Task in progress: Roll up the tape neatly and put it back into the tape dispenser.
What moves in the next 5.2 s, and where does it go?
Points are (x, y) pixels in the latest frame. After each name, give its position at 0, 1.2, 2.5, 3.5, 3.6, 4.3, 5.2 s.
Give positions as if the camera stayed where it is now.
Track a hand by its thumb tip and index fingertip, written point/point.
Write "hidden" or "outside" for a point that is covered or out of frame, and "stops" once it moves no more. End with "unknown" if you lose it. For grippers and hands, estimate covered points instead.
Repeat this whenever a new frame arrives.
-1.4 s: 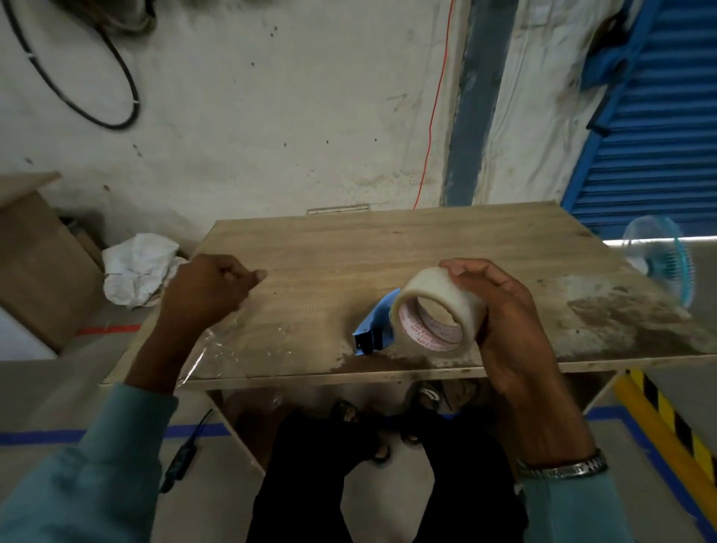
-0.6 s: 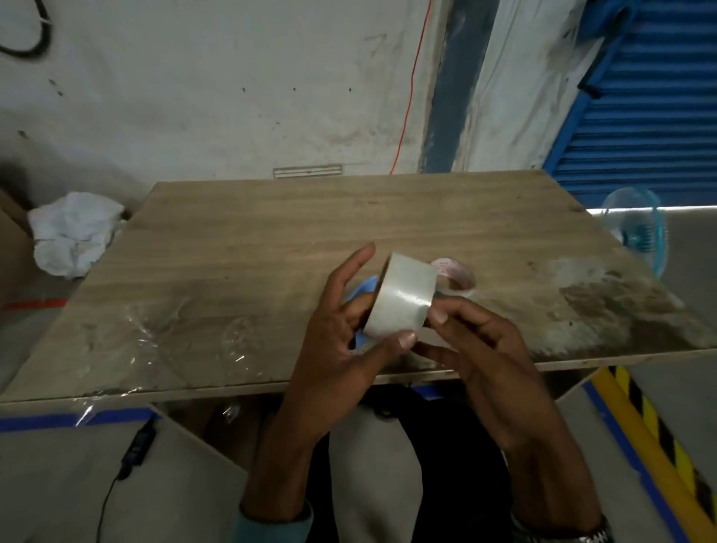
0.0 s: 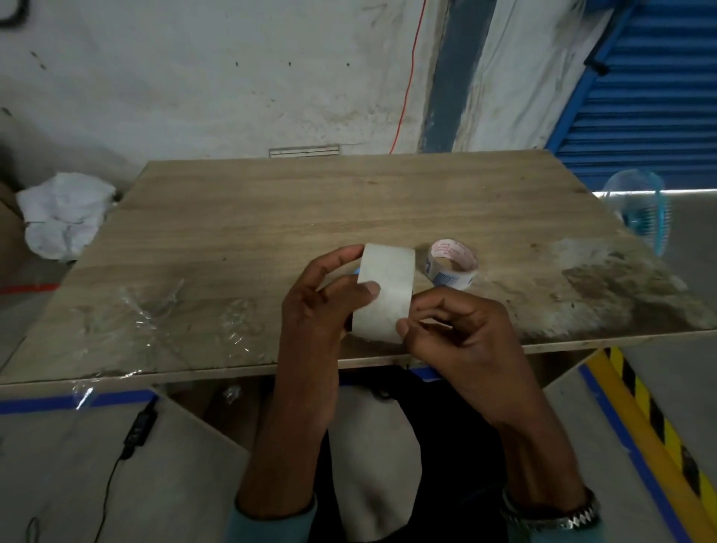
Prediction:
clear packing tape roll: (384, 292) (408, 291) (419, 281) (413, 281) (414, 282) (420, 282) (424, 279)
left hand: (371, 290)/(366, 251) (382, 291)/(375, 259) (392, 290)/(383, 265) (369, 304)/(372, 309) (370, 302)/(371, 308) (385, 305)/(346, 269) (379, 294)/(390, 273)
right hand: (401, 326)/(404, 327) (405, 289)/(386, 263) (422, 281)/(397, 257) (401, 310)/(382, 280) (403, 308)/(383, 278) (410, 306)/(390, 282) (431, 286)/(407, 263)

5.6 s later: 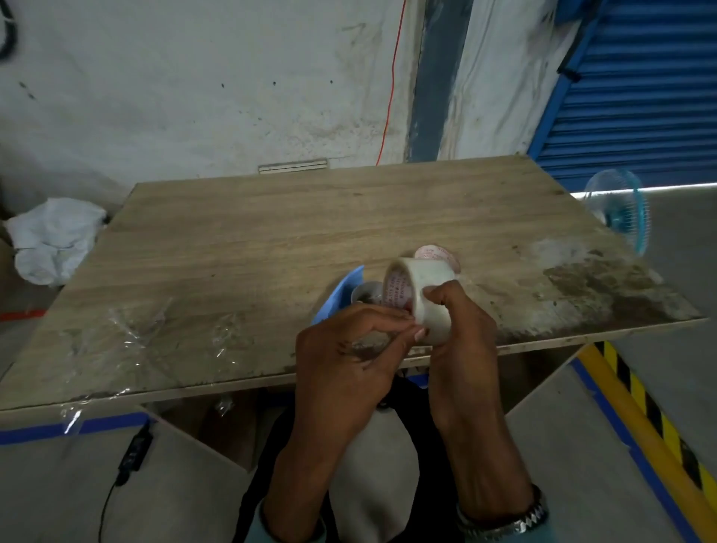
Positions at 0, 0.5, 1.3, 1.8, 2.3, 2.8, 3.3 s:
clear packing tape roll: (419, 299) (383, 298) (385, 300) (374, 306) (377, 303) (364, 318) (380, 311)
left hand: (416, 332)/(409, 322) (381, 314)/(373, 287) (390, 330)/(395, 285) (357, 310)/(370, 286) (381, 336)/(389, 319) (354, 313)/(360, 304) (378, 314)/(381, 293)
right hand: (423, 290)/(406, 286) (405, 320)/(376, 285) (401, 310)/(379, 300) (387, 320)/(361, 303) (408, 307)/(386, 308) (388, 325)/(363, 335) (398, 314)/(367, 310)

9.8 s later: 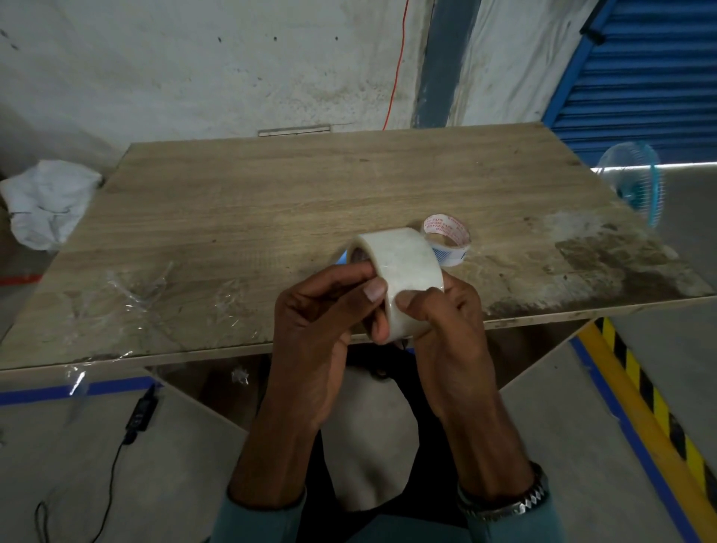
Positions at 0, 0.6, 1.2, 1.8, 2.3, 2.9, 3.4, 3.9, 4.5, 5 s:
clear packing tape roll: (397, 282) (409, 293) (427, 311) (432, 321) (431, 326) (433, 326) (428, 330) (429, 342) (426, 353) (424, 354)
left hand: (373, 290)/(385, 279) (382, 296)/(350, 228) (410, 323)/(411, 270) (396, 324)/(411, 286) (403, 330)/(410, 290) (411, 337)/(419, 295) (427, 349)/(415, 300) (403, 338)/(411, 323) (400, 351)/(408, 345) (392, 351)/(408, 342)

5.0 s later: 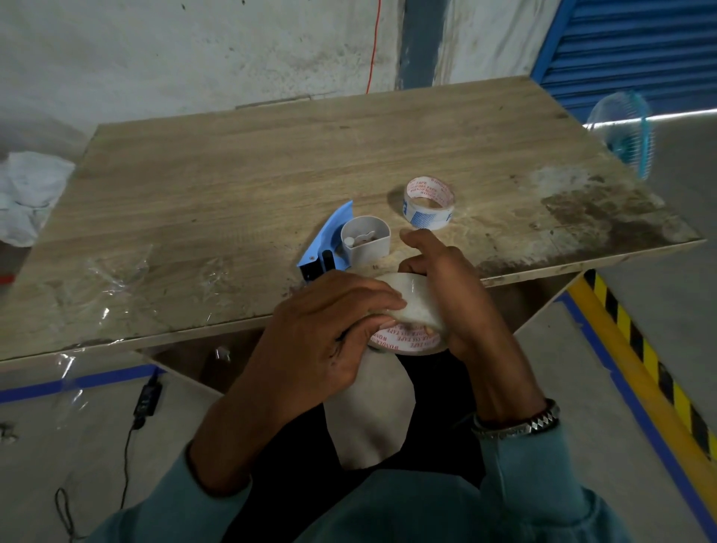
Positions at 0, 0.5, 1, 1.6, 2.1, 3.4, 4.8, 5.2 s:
left hand: (376, 313)/(390, 302) (374, 315)/(380, 311) (381, 309)/(388, 287) (390, 326)/(392, 312) (369, 318)/(369, 314) (368, 305)/(357, 311) (370, 310)/(378, 269) (388, 317)/(385, 271)
right hand: (400, 232)/(392, 270) (399, 229)/(396, 277) (407, 224)/(404, 280) (406, 222)/(418, 284) (403, 218)/(405, 272) (405, 217)/(395, 275) (405, 211)/(408, 284) (414, 208)/(406, 286)

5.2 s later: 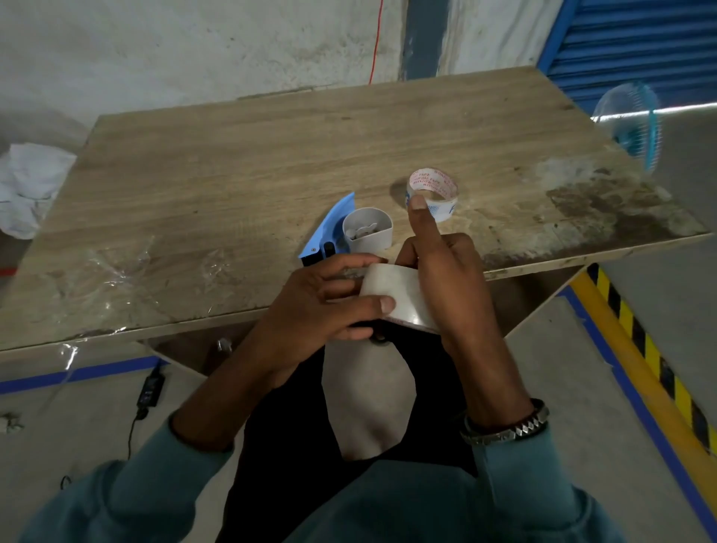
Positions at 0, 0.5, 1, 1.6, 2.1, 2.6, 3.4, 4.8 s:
clear packing tape roll: (400, 298) (395, 289) (375, 257) (371, 222) (363, 233) (361, 239) (353, 262) (350, 267)
blue tape dispenser: (342, 230) (342, 230) (342, 230) (342, 230) (329, 225) (327, 224) (330, 235) (335, 237)
left hand: (390, 307)/(386, 261) (381, 286)/(376, 247) (356, 277)/(342, 243) (319, 249)/(331, 246) (329, 245)/(323, 209) (323, 240)/(324, 203) (324, 248)/(320, 257) (328, 248)/(337, 248)
right hand: (416, 197)/(407, 277) (416, 193)/(400, 272) (362, 280)/(367, 263) (367, 265)/(358, 243) (387, 257)/(368, 244) (347, 262)/(345, 190) (332, 298)/(354, 213) (331, 302)/(361, 224)

